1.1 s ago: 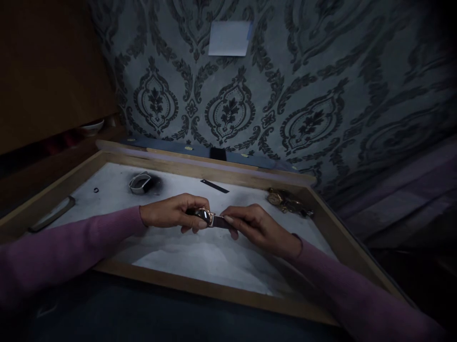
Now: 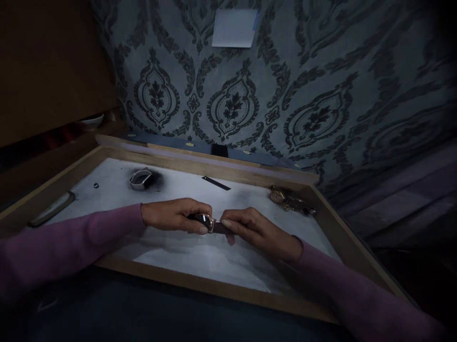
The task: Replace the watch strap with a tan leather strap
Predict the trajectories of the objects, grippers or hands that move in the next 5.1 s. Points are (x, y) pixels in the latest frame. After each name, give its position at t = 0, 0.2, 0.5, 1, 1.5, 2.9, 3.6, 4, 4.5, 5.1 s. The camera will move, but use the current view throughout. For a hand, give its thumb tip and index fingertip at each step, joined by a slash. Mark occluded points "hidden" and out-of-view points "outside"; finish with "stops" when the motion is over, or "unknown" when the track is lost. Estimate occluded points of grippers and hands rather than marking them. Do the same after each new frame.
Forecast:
brown leather strap half with tan lining: (221, 228) (221, 230) (220, 228) (220, 238) (220, 235) (224, 222) (221, 227) (222, 227) (221, 222) (222, 222)
left hand: (212, 234)/(204, 231) (212, 235)/(203, 232) (211, 231)/(201, 231) (210, 247)/(202, 243) (210, 242)/(205, 240) (216, 228)/(214, 229) (212, 234)/(200, 231) (215, 236)/(200, 232) (215, 228)/(201, 226) (216, 225)/(202, 225)
right hand: (220, 222)/(229, 242) (219, 223)/(230, 244) (216, 222)/(229, 238) (217, 233)/(232, 247) (220, 225)/(229, 246) (223, 212)/(229, 233) (219, 219)/(229, 242) (217, 216)/(227, 237) (221, 216)/(226, 236) (222, 219)/(227, 238)

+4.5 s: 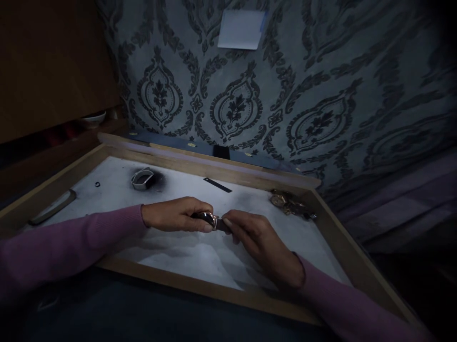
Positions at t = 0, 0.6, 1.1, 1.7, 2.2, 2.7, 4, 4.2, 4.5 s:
brown leather strap half with tan lining: (224, 225) (225, 226) (225, 226) (225, 227) (222, 228) (222, 222) (225, 235) (225, 231) (223, 228)
left hand: (218, 232)/(204, 229) (219, 229)/(205, 228) (219, 228)/(206, 228) (218, 228)/(205, 228) (215, 230)/(205, 231) (210, 225)/(207, 223) (217, 240)/(208, 238) (217, 237)/(207, 235) (214, 233)/(204, 230)

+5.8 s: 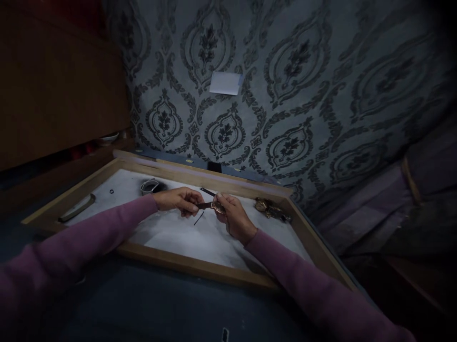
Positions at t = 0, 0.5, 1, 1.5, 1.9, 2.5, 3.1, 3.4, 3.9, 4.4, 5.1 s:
rose-gold watch with one strap half: (218, 205) (223, 202) (221, 203) (220, 201) (208, 192) (206, 198) (207, 200) (205, 202) (203, 205) (202, 207) (201, 208)
brown leather strap half with tan lining: (221, 221) (233, 223) (230, 217) (228, 211) (218, 188) (216, 196) (217, 200) (217, 204) (217, 211) (216, 214) (216, 216)
left hand: (201, 212)/(201, 209) (195, 211)/(200, 202) (194, 202)/(195, 193) (221, 202)/(216, 210) (216, 183)/(210, 190) (214, 208)/(209, 207) (214, 207)/(207, 209) (212, 209)/(205, 211) (208, 212)/(202, 212) (206, 214)/(201, 214) (205, 216)/(201, 216)
right hand: (214, 190)/(214, 203) (222, 189)/(222, 200) (221, 189)/(221, 201) (225, 185)/(222, 198) (225, 185)/(220, 198) (222, 187)/(217, 201) (221, 190)/(220, 205) (220, 193)/(219, 208) (215, 201)/(215, 216) (216, 205)/(210, 216) (216, 209)/(215, 224)

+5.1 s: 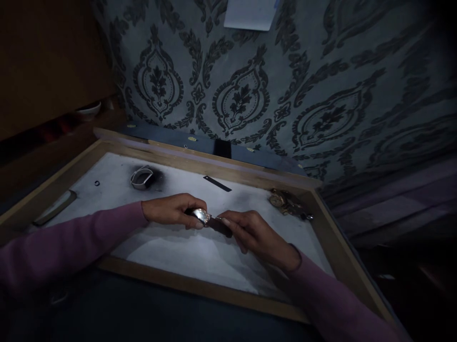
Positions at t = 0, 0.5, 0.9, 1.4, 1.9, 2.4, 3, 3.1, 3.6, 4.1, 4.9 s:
rose-gold watch with one strap half: (201, 216) (202, 217) (200, 216) (202, 216) (201, 216) (199, 221) (193, 181) (192, 178) (192, 197) (194, 203) (195, 216)
brown leather strap half with tan lining: (221, 227) (220, 228) (219, 228) (218, 227) (218, 228) (215, 229) (206, 261) (212, 251) (213, 236) (217, 230) (217, 226)
left hand: (205, 230)/(201, 226) (206, 231)/(201, 228) (205, 230)/(200, 228) (207, 230)/(200, 227) (206, 230)/(199, 227) (203, 234)/(199, 232) (204, 194)/(197, 194) (200, 184)/(191, 186) (199, 211)/(193, 210) (200, 215)/(199, 214) (210, 231)/(208, 233)
right hand: (221, 219)/(218, 234) (219, 221)/(216, 237) (217, 221)/(217, 238) (216, 221)/(216, 237) (216, 221)/(217, 238) (220, 226)/(222, 241) (207, 254)/(208, 267) (211, 242)/(212, 258) (214, 229)/(218, 245) (216, 221)/(219, 237) (223, 221)/(213, 222)

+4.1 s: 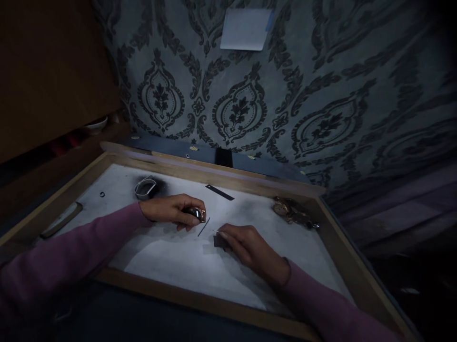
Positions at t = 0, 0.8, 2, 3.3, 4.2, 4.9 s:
rose-gold watch with one strap half: (197, 214) (198, 227) (203, 227) (200, 222) (197, 215) (192, 211)
brown leather strap half with tan lining: (221, 241) (221, 237) (221, 233) (222, 229) (224, 225) (238, 224)
left hand: (203, 226)/(202, 224) (214, 243)/(212, 244) (217, 239)/(222, 231) (214, 232)/(217, 227) (211, 223)/(208, 224) (197, 217)/(203, 218)
right hand: (219, 231)/(223, 248) (226, 231)/(217, 233) (222, 224)/(219, 235) (231, 219)/(221, 209) (232, 229)/(227, 233) (242, 223)/(243, 233)

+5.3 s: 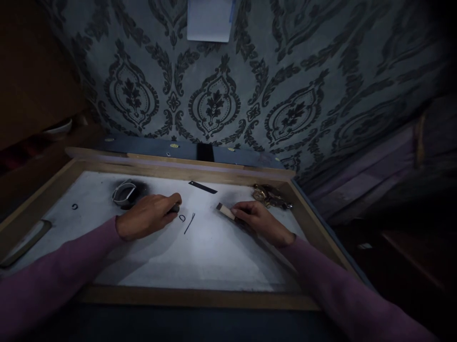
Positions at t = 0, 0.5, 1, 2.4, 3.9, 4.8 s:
rose-gold watch with one strap half: (174, 208) (173, 237) (179, 242) stops
brown leather strap half with tan lining: (227, 212) (228, 210) (223, 217) (219, 218) (222, 222) (214, 210)
thin metal pin tool: (189, 223) (189, 223) (189, 223) hidden (210, 218) (201, 211)
left hand: (176, 212)/(177, 209) (165, 242)/(187, 234) (173, 244)/(183, 248) (192, 216)/(192, 219) (212, 219)/(211, 216) (207, 213)/(202, 211)
right hand: (228, 209)/(235, 221) (230, 208)/(235, 219) (225, 215)/(228, 224) (225, 218)/(222, 225) (217, 221)/(211, 224) (215, 216)/(210, 208)

